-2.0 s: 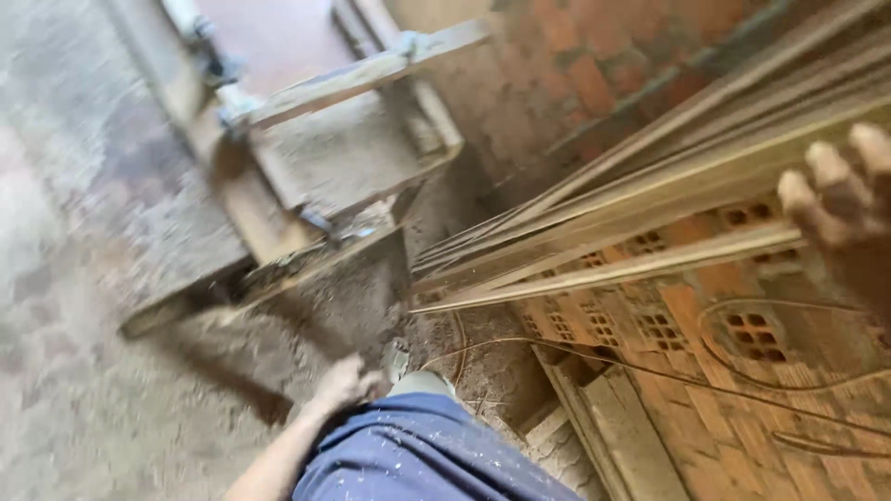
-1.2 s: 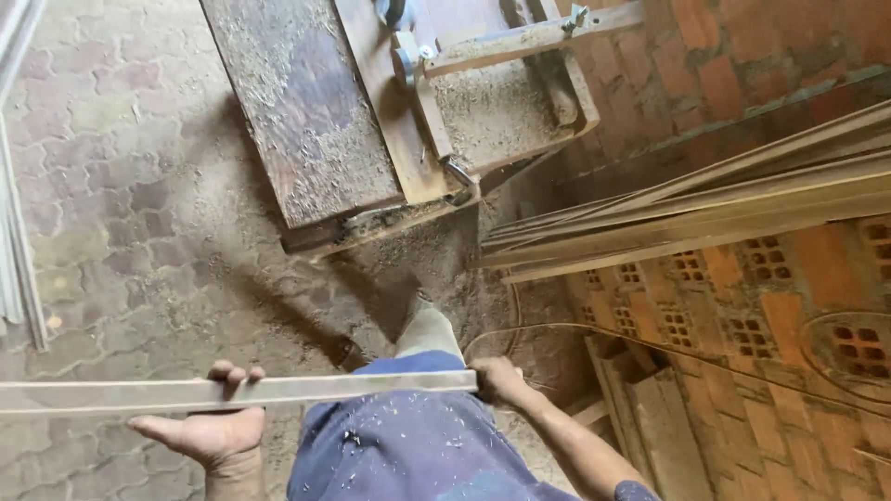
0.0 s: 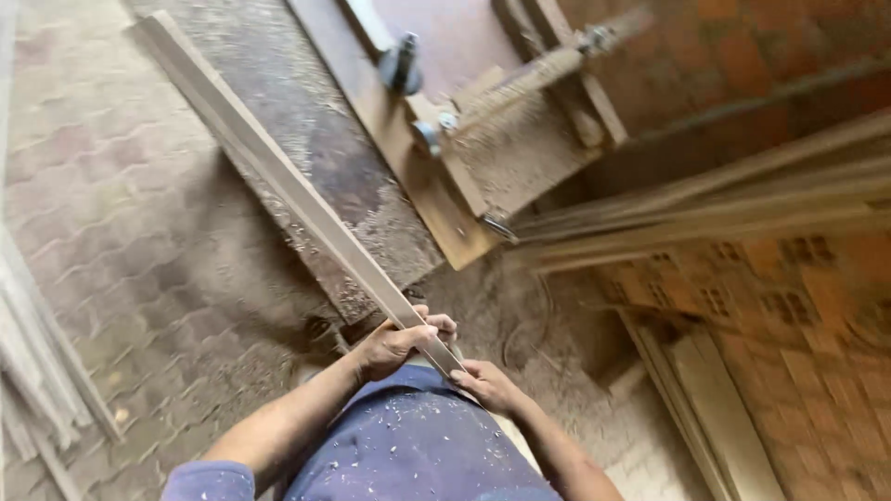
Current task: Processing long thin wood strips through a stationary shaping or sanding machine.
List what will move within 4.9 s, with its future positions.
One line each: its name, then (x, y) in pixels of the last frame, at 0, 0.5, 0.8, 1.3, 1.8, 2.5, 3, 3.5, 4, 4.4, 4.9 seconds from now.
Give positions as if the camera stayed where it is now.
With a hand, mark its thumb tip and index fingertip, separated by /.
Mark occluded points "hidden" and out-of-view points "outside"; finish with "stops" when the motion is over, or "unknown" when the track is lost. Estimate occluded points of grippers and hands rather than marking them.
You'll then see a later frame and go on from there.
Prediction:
long thin wood strip: (313, 212) (497, 312) (500, 323) (477, 264) (462, 225) (460, 222) (451, 220) (446, 208) (443, 194) (435, 186) (433, 181)
left hand: (427, 331)/(433, 324) (469, 254)/(459, 260) (498, 335)/(486, 338) (473, 243)/(466, 255) (427, 180)/(419, 188) (432, 164)/(425, 155) (450, 204)/(435, 197) (448, 183)/(438, 175) (439, 165)/(430, 154) (430, 164)/(424, 156) (446, 192)/(439, 186)
right hand: (456, 375)/(458, 388) (561, 458)/(560, 482) (588, 446)/(590, 467) (553, 380)/(556, 404) (528, 334)/(529, 358) (535, 341)/(538, 367) (533, 339)/(537, 367) (527, 330)/(529, 360) (520, 319)/(526, 346) (515, 308)/(520, 336) (512, 305)/(514, 328)

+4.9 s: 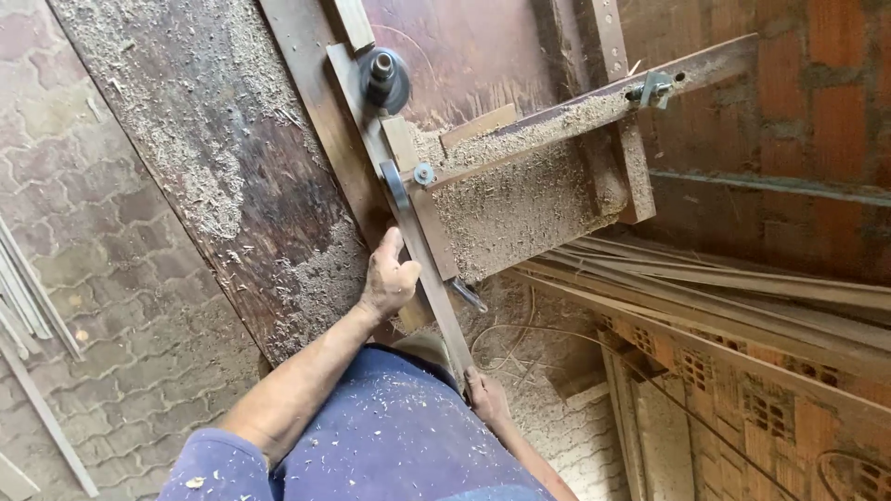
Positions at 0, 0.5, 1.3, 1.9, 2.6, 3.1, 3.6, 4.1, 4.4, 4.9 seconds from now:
long thin wood strip: (408, 220) (398, 191) (385, 174) (373, 127) (372, 144) (366, 121) (352, 106) (354, 133) (353, 108) (349, 103)
left hand: (408, 263)/(400, 255) (398, 232)/(392, 220) (364, 224)/(361, 189) outside outside unknown
right hand: (469, 370)/(467, 389) (461, 348)/(462, 374) (456, 329)/(452, 355) (461, 337)/(468, 356) (444, 314)/(426, 314) (436, 271)/(415, 271) (424, 260)/(409, 259) (432, 297)/(411, 299) (433, 291)/(416, 291) (432, 294)/(416, 293)

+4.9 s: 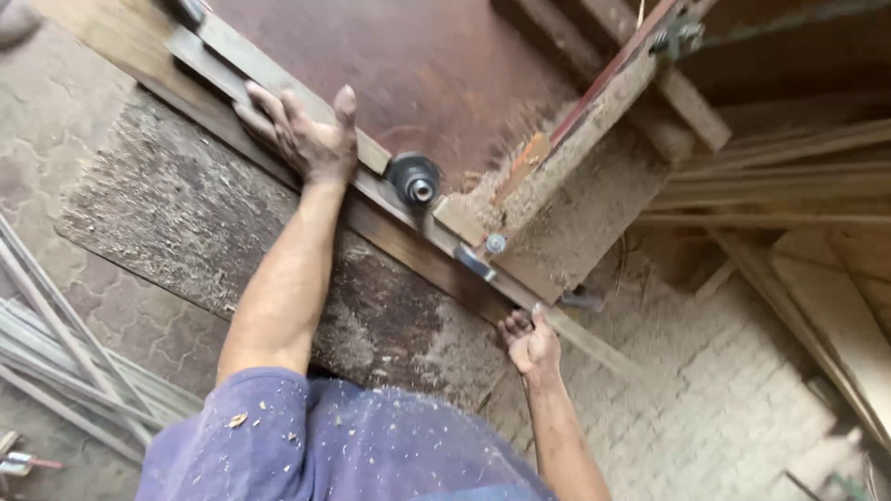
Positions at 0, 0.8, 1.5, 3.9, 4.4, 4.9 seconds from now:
long thin wood strip: (390, 203) (360, 180) (360, 179) (347, 168) (339, 169) (328, 155)
left hand: (351, 93)/(285, 90) (303, 52)/(231, 39) (275, 40)/(253, 62) unknown
right hand: (539, 311)/(524, 317) (507, 287)/(492, 289) (487, 276)/(464, 268) (499, 287)/(483, 280) (547, 319)/(536, 331) (529, 305)/(524, 331)

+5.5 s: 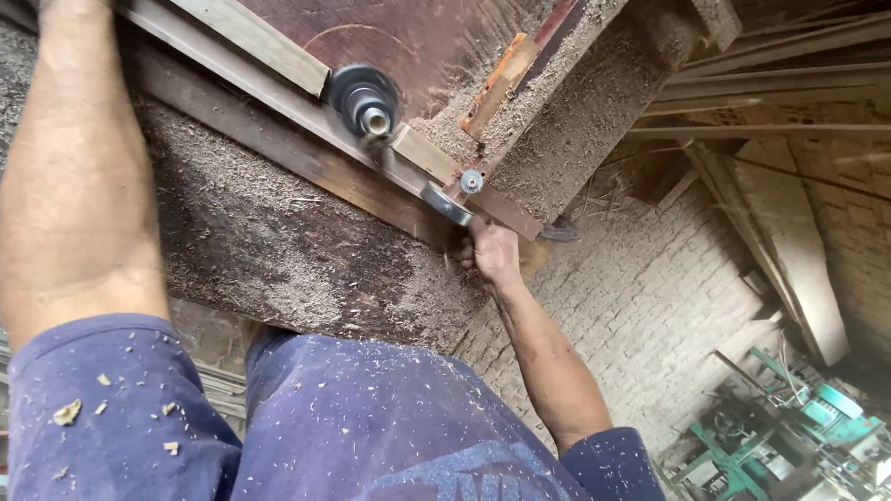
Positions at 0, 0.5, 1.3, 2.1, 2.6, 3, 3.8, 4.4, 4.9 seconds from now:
long thin wood strip: (223, 63) (208, 73) (204, 64) outside outside outside outside outside outside
right hand: (469, 216)/(464, 244) (470, 237)/(478, 233) (454, 231)/(457, 218) (232, 58)/(216, 66) (242, 84)/(229, 96) (229, 80)/(221, 92) (183, 49)/(172, 63) (217, 71)/(219, 92) (198, 56)/(199, 78)

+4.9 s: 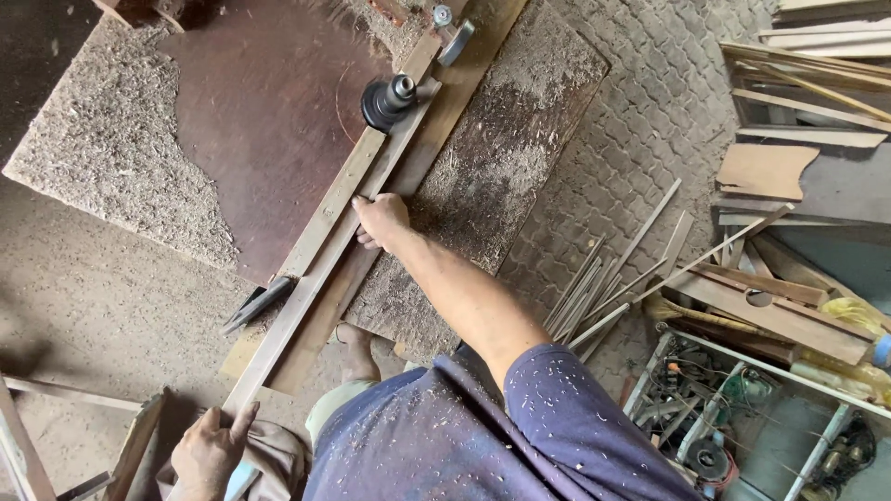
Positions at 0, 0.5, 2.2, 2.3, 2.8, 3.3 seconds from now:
long thin wood strip: (290, 317) (284, 326) (392, 353) (418, 351) (516, 339) (621, 329)
right hand: (358, 199)/(368, 206) (353, 208)/(360, 219) (444, 291)/(446, 307) (479, 292)/(486, 294) (530, 364)/(533, 331) (612, 389)/(615, 383)

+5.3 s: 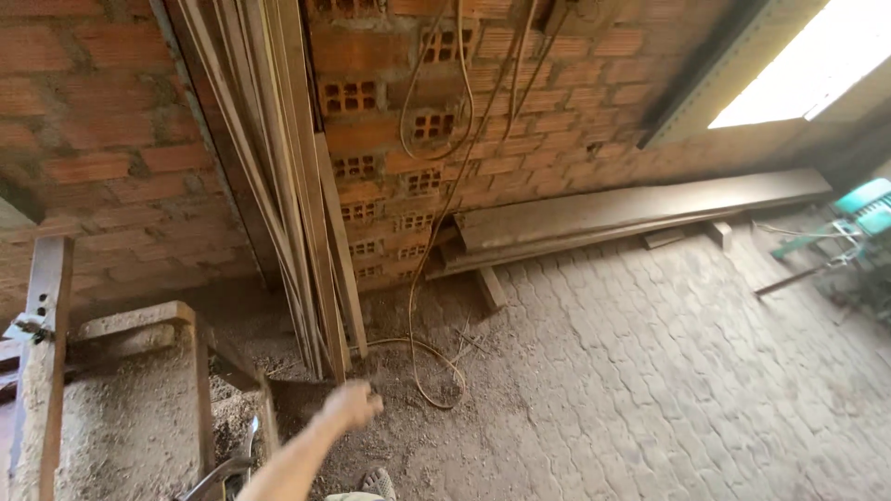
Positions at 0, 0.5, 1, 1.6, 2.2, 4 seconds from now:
long thin wood strip: hidden (302, 136) (300, 168) outside outside (290, 478)
left hand: (384, 401)/(364, 398) (323, 156)/(286, 160) (326, 217)/(312, 229) outside outside (267, 495)/outside

